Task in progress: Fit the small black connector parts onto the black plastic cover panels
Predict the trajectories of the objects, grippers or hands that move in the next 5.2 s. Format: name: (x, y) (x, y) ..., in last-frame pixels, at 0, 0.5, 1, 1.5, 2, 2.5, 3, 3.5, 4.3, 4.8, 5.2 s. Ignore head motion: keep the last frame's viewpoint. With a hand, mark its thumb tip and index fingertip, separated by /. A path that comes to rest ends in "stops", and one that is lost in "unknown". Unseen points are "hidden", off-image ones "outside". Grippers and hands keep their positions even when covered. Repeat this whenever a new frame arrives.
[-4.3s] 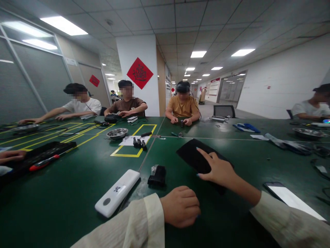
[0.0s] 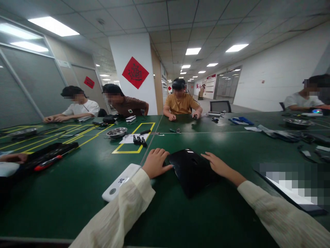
small black connector part: (160, 168) (162, 168) (177, 166) (188, 157) (191, 152) stops
small clear plastic bag: hidden hidden (170, 164) (177, 164) (182, 159) (179, 161) (179, 161) (178, 162) (179, 164) (181, 166) (182, 168)
left hand: (174, 167)/(170, 157) (162, 182)/(167, 158) (178, 183)/(175, 156) (181, 172)/(180, 162) (182, 171)/(184, 165) (178, 165)/(179, 159) (179, 165)/(180, 160) (179, 165)/(179, 160) (180, 167)/(181, 161) (182, 169)/(185, 167) (185, 174)/(188, 178)
right hand: (211, 161)/(201, 155) (206, 159)/(197, 154) (191, 171)/(181, 163) (189, 162)/(189, 158) (189, 155)/(188, 146) (193, 153)/(189, 146) (194, 152)/(192, 145) (205, 147)/(204, 141) (208, 157)/(204, 152) (211, 146)/(207, 140) (194, 171)/(186, 165)

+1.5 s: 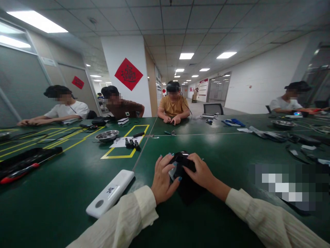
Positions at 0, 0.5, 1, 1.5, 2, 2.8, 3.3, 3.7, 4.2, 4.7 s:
small black connector part: (185, 161) (188, 156) stops
small clear plastic bag: (173, 169) (178, 163) (175, 165) (175, 166) (174, 167) (175, 168) (177, 171) (178, 174) (180, 177) (180, 175)
left hand: (177, 178)/(176, 167) (178, 177)/(181, 170) (174, 170)/(175, 164) (175, 170)/(176, 164) (174, 171)/(175, 164) (176, 172)/(177, 165) (179, 174)/(182, 172) (182, 179)/(185, 184) (182, 175)/(182, 187) (183, 174)/(179, 185)
right hand: (185, 166)/(185, 162) (185, 158)/(183, 149) (189, 156)/(185, 149) (190, 155)/(188, 148) (201, 150)/(200, 144) (204, 159)/(200, 155) (207, 149)/(203, 143) (191, 176)/(183, 170) (186, 180)/(177, 174) (185, 179)/(179, 171)

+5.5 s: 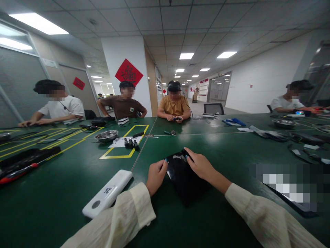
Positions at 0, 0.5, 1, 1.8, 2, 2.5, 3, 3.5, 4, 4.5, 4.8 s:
glossy black plastic cover panel: (187, 176) (189, 170) (188, 167) (184, 172) stops
small black connector part: (185, 154) (195, 158) hidden hidden hidden hidden hidden hidden hidden hidden hidden
left hand: (167, 161)/(164, 172) (171, 166)/(166, 178) (174, 170)/(170, 179) (175, 170)/(171, 177) (175, 169)/(173, 177) (174, 168)/(174, 175) (172, 168)/(172, 172) (173, 171)/(173, 172) (172, 172)/(173, 170) (173, 170)/(171, 175) (172, 169)/(172, 171)
right hand: (188, 157)/(184, 148) (199, 150)/(197, 144) (195, 160)/(194, 163) (192, 166)/(187, 166) stops

